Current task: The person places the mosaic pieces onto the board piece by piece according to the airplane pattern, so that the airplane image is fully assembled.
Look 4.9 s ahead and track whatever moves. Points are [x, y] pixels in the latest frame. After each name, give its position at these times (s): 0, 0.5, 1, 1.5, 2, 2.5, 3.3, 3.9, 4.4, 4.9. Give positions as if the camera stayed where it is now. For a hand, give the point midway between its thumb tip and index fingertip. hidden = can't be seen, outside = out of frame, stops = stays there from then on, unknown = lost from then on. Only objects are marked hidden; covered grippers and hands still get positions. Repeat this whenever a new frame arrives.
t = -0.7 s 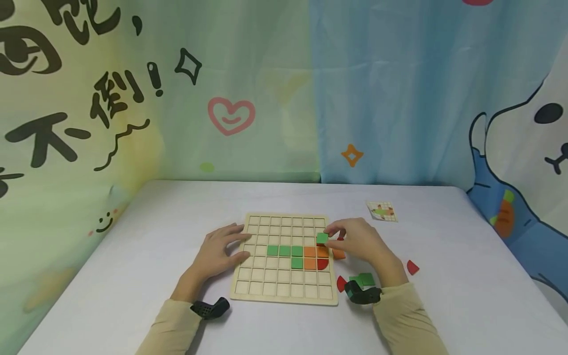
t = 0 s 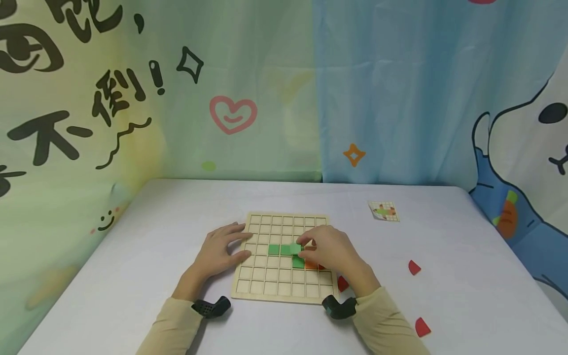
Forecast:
green square tile: [296, 248] [288, 256] [287, 260] stops
green square tile: [368, 278] [368, 278] [368, 278] [368, 278] [368, 278] [368, 278] [368, 278] [361, 260] [360, 257] [357, 254]
right hand: [304, 248] [296, 255] [295, 259] [294, 260] [294, 260] [294, 261] [349, 254] [366, 253] stops

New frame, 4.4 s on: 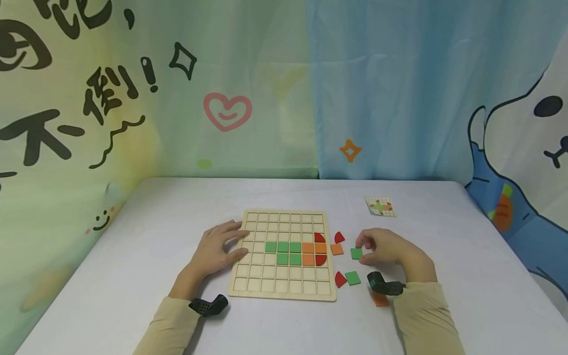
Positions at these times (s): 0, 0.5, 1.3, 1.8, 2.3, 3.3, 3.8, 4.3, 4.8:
green square tile: [357, 253] [354, 250] [342, 241] [330, 237] [309, 240] [276, 254] [273, 256] stops
right hand: [362, 253] [361, 251] [349, 242] [337, 238] [316, 239] [283, 252] [281, 255] stops

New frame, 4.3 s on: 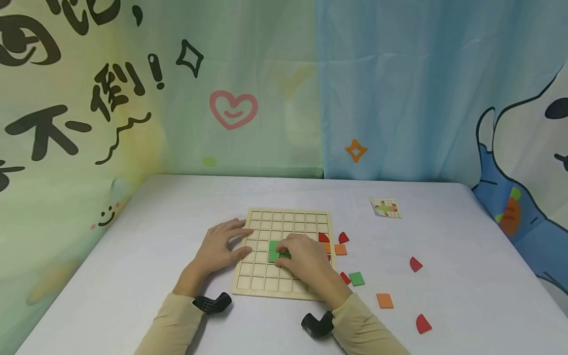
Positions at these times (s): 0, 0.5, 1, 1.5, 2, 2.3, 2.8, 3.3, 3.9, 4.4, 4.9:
green square tile: [357, 279] [357, 279] [357, 279] [357, 279] [357, 279] [358, 279] [355, 267] [356, 257] [355, 251] [347, 238] [330, 232]
right hand: [282, 255] [282, 256] [282, 256] [304, 246] [353, 253] [355, 261] [356, 255] [360, 257] [360, 248] [354, 239] [337, 233]

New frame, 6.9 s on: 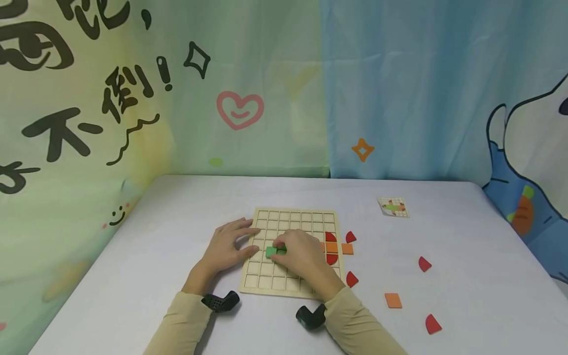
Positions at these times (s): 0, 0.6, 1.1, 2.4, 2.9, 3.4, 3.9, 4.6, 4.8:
red quarter-circle tile: [351, 237] [351, 237] [351, 237] [351, 237] [351, 237] [350, 236] [348, 236] [345, 228] [337, 225]
right hand: [279, 251] [278, 253] [277, 254] [299, 233] [344, 223] [354, 234] [354, 235] [351, 229] [343, 226]

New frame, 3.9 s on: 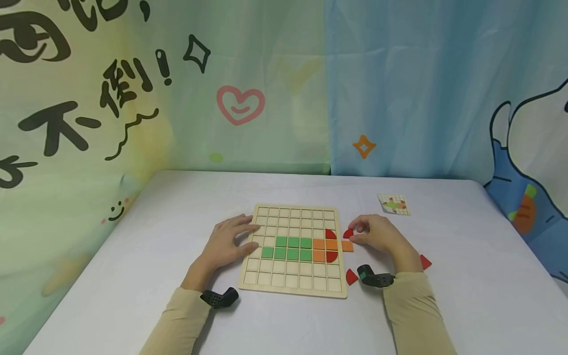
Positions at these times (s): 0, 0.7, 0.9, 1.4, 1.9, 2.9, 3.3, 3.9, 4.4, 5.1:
red quarter-circle tile: [348, 234] [346, 226] [338, 223] [303, 225] [276, 234] [270, 240] stops
right hand: [354, 233] [351, 226] [344, 223] [310, 224] [284, 233] [278, 238] [278, 238] [278, 238] [306, 219] [410, 240]

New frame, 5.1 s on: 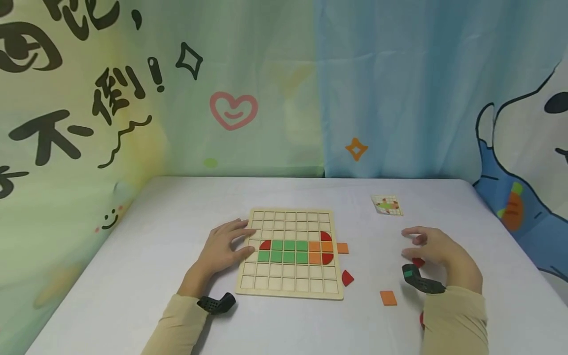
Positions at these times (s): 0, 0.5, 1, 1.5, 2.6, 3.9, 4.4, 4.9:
red quarter-circle tile: [418, 262] [414, 263] [391, 239] [382, 239] [365, 230] [263, 248] [253, 252] [251, 255]
right hand: [403, 239] [401, 245] [390, 241] [383, 240] [367, 231] [271, 247] [261, 251] [259, 253]

